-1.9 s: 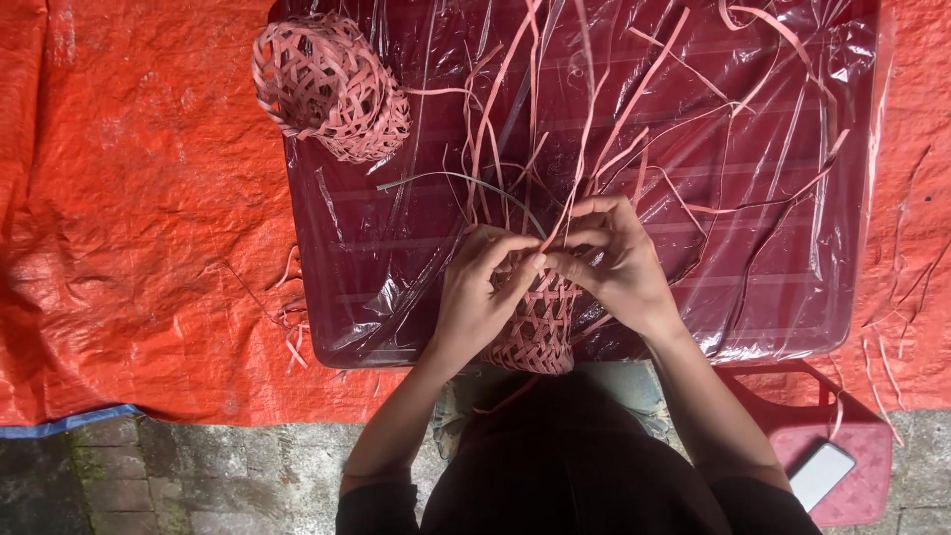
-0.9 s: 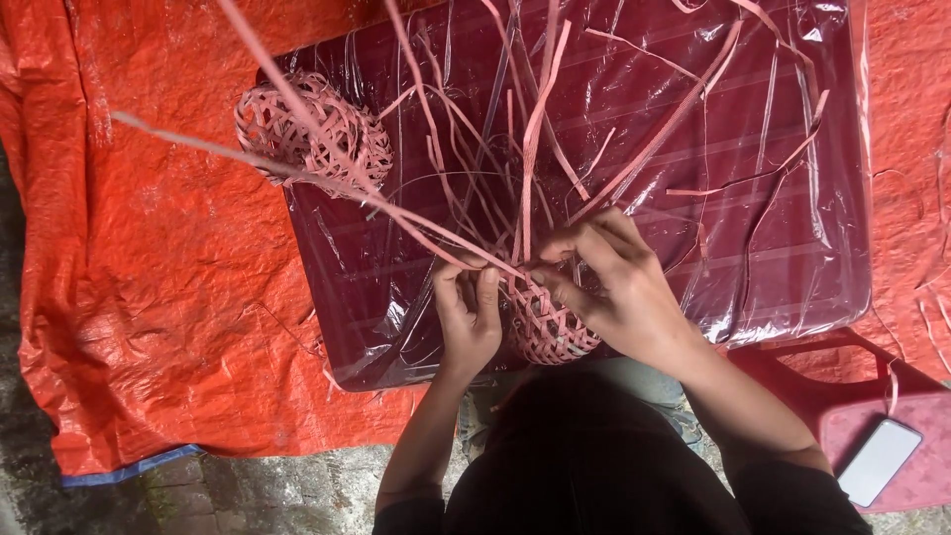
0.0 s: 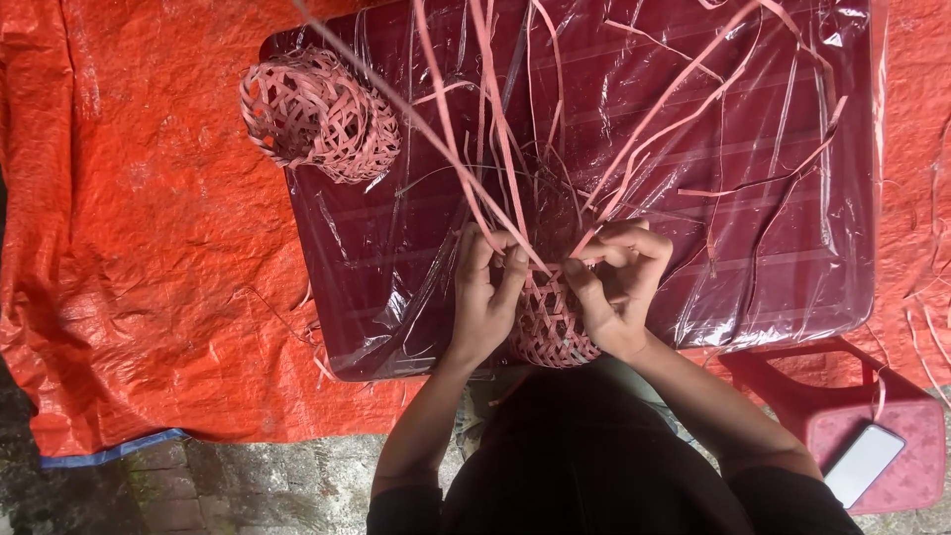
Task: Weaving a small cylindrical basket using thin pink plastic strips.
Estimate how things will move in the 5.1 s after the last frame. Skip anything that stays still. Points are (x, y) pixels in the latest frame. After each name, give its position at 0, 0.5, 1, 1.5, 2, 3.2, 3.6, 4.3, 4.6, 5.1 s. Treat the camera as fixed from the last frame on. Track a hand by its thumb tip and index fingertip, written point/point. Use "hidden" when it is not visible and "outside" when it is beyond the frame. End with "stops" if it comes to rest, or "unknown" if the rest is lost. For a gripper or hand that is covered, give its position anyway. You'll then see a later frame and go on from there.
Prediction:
unfinished pink woven basket with long loose strips: (551, 306) (552, 308) (546, 310) (551, 307) (547, 316) (532, 325) (533, 326) (527, 336) (531, 314) (522, 311)
left hand: (522, 249)/(520, 250) (526, 252)/(523, 251) (530, 260)/(535, 255) (527, 257)/(529, 229) (533, 265)/(524, 251) (543, 382)/(523, 268) (541, 382)/(513, 269) (529, 377)/(478, 282) (531, 338)/(483, 287) (520, 337)/(479, 279)
right hand: (562, 256)/(588, 235) (544, 261)/(549, 257) (546, 260)/(552, 260) (554, 264)/(558, 257) (543, 276)/(547, 269) (543, 287)/(539, 277) (544, 283)/(538, 274) (555, 389)/(558, 302) (561, 358)/(558, 299) (552, 357)/(534, 294)

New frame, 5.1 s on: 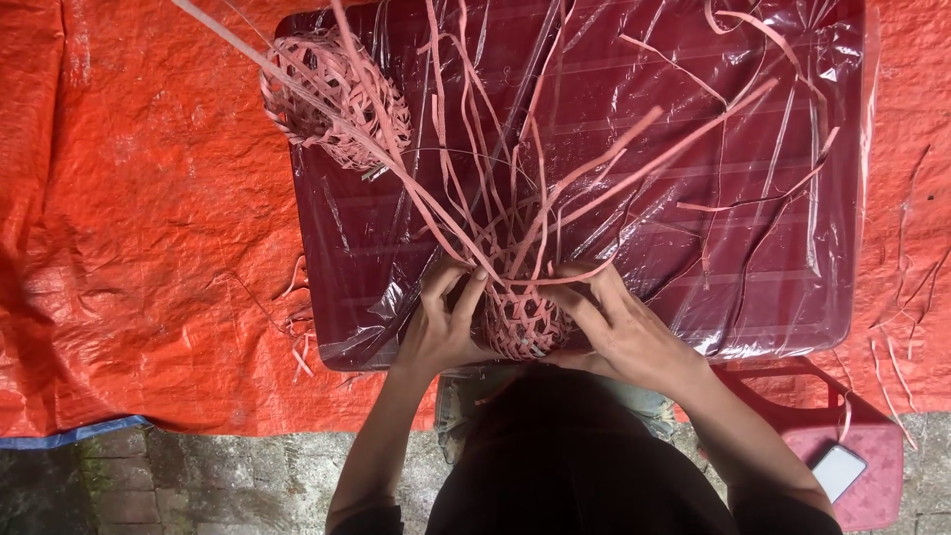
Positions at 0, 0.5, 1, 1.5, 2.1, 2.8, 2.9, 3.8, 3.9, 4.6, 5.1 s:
unfinished pink woven basket with long loose strips: (523, 309) (514, 312) (509, 309) (508, 314) (503, 311) (508, 312) (507, 313) (510, 319) stops
left hand: (517, 335)/(484, 274) (516, 333)/(472, 269) (526, 331)/(487, 276) (496, 318)/(489, 285) (499, 326)/(475, 292) (500, 326)/(498, 297) (505, 328)/(501, 298) (495, 316)/(517, 297) (494, 317)/(517, 297) (491, 324)/(507, 307) (487, 314)/(510, 297)
right hand: (550, 356)/(540, 292) (543, 358)/(525, 298) (532, 357)/(517, 286) (519, 361)/(508, 298) (544, 339)/(546, 262) (534, 295)/(524, 282) (535, 294)/(524, 282) (530, 302)/(537, 262) (529, 303)/(536, 263) (551, 296)/(563, 278) (562, 280)/(568, 287)

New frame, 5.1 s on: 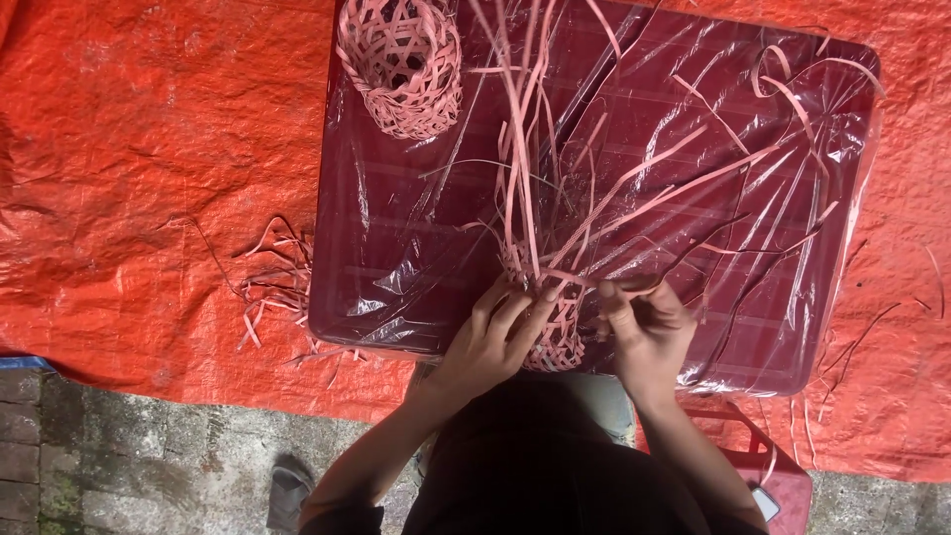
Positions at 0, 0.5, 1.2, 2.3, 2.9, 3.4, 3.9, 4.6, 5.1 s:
unfinished pink woven basket with long loose strips: (550, 320) (541, 281) (490, 262) (525, 256) stops
left hand: (525, 304)/(562, 291) (529, 318)/(555, 319) (414, 234)/(432, 191) (493, 276)/(502, 226) (484, 230)/(495, 197) (484, 234)/(489, 208) (474, 235)/(478, 214) (474, 255)/(486, 244) (470, 246)/(476, 227)
right hand: (604, 285)/(606, 293) (631, 323)/(622, 320) (611, 261)/(605, 259) (596, 216)/(579, 227) (605, 219)/(589, 224) (600, 220)/(584, 223) (575, 227)/(561, 223) (602, 221)/(534, 208) (626, 263)/(602, 245)

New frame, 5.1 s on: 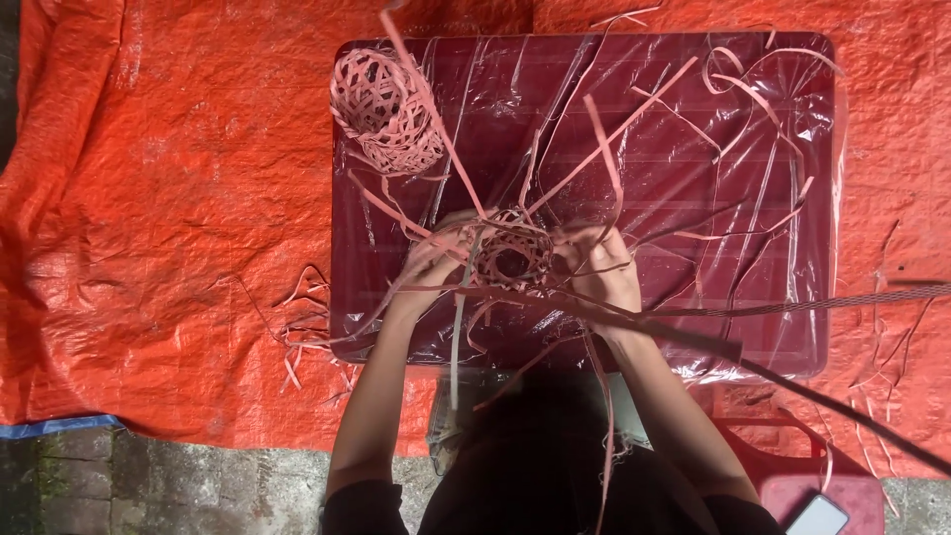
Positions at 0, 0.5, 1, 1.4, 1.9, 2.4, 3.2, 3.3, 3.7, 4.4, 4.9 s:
unfinished pink woven basket with long loose strips: (510, 257) (514, 252) (511, 237) (503, 233) (509, 228) (500, 227) (499, 224) (502, 225) (496, 220) (501, 202) (497, 197)
left hand: (462, 255)/(467, 238) (466, 244)/(469, 230) (448, 242)/(466, 232) (488, 253)/(449, 212) (505, 268)/(460, 206) (500, 249)/(456, 191) (503, 312)/(433, 219) (497, 302)/(432, 276) (531, 259)/(521, 238) (515, 267)/(532, 269) (521, 257)/(516, 263)
right hand: (595, 247)/(574, 235) (583, 260)/(577, 255) (565, 236)/(577, 237) (554, 231)/(559, 228) (560, 239)/(563, 241) (546, 259)/(553, 252) (537, 243)/(540, 245) (540, 242)/(545, 246) (553, 244)/(544, 241) (542, 248)/(529, 232) (536, 245)/(526, 246)

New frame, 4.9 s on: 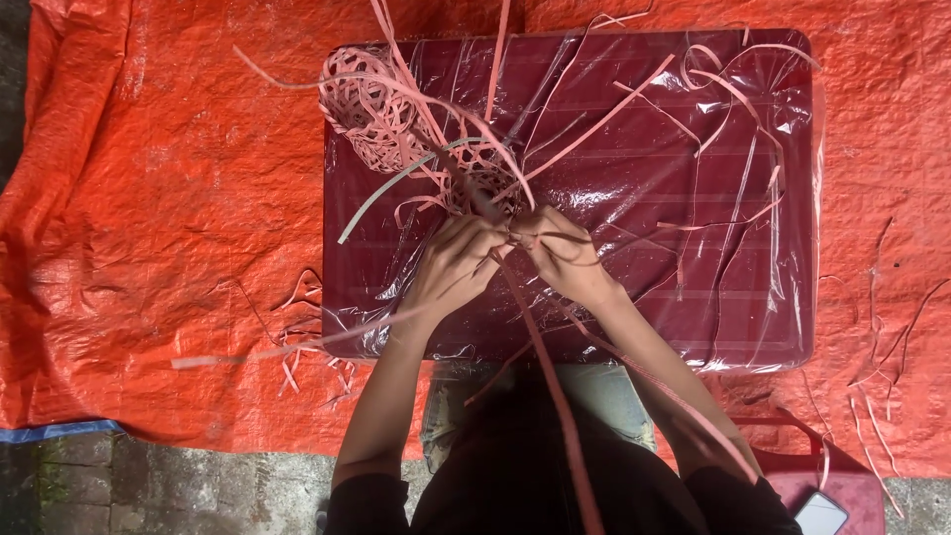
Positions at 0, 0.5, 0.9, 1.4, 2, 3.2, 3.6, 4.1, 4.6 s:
unfinished pink woven basket with long loose strips: (478, 184) (488, 177) (491, 170) (507, 175) (507, 171) (496, 169) (495, 190) (518, 218) (515, 231)
left hand: (504, 244)/(498, 249) (510, 219)/(501, 228) (499, 216)/(500, 213) (501, 208)/(504, 201) (525, 204)/(521, 201) (497, 214)/(502, 217) (480, 202)/(481, 199) (500, 214)/(504, 204) (488, 210)/(492, 163)
right hand: (517, 231)/(508, 232) (531, 239)/(515, 219) (564, 223)/(551, 204) (538, 191)/(553, 198) (542, 189)/(546, 194) (531, 214)/(534, 216) (577, 232)/(586, 204) (538, 222)/(537, 205) (540, 219)/(551, 206)

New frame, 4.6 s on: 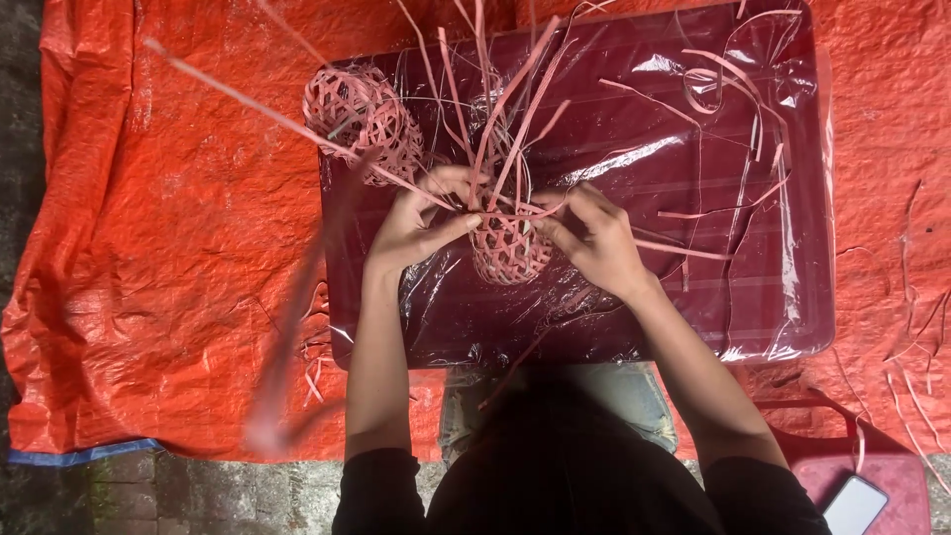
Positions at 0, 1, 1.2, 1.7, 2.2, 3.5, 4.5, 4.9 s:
unfinished pink woven basket with long loose strips: (508, 241) (524, 242) (523, 245) (523, 251) (530, 240) (515, 253) stops
left hand: (478, 223)/(478, 175) (498, 213)/(501, 183) (492, 221)/(495, 197) (489, 224)/(493, 206) (495, 232)/(499, 219) (500, 224)/(507, 199) stops
right hand: (533, 225)/(543, 212) (601, 212)/(601, 200) (587, 212)/(580, 210) (572, 219)/(570, 224) (600, 216)/(597, 211) (544, 230)/(546, 216) (554, 224)/(554, 211) (564, 216)/(563, 209)

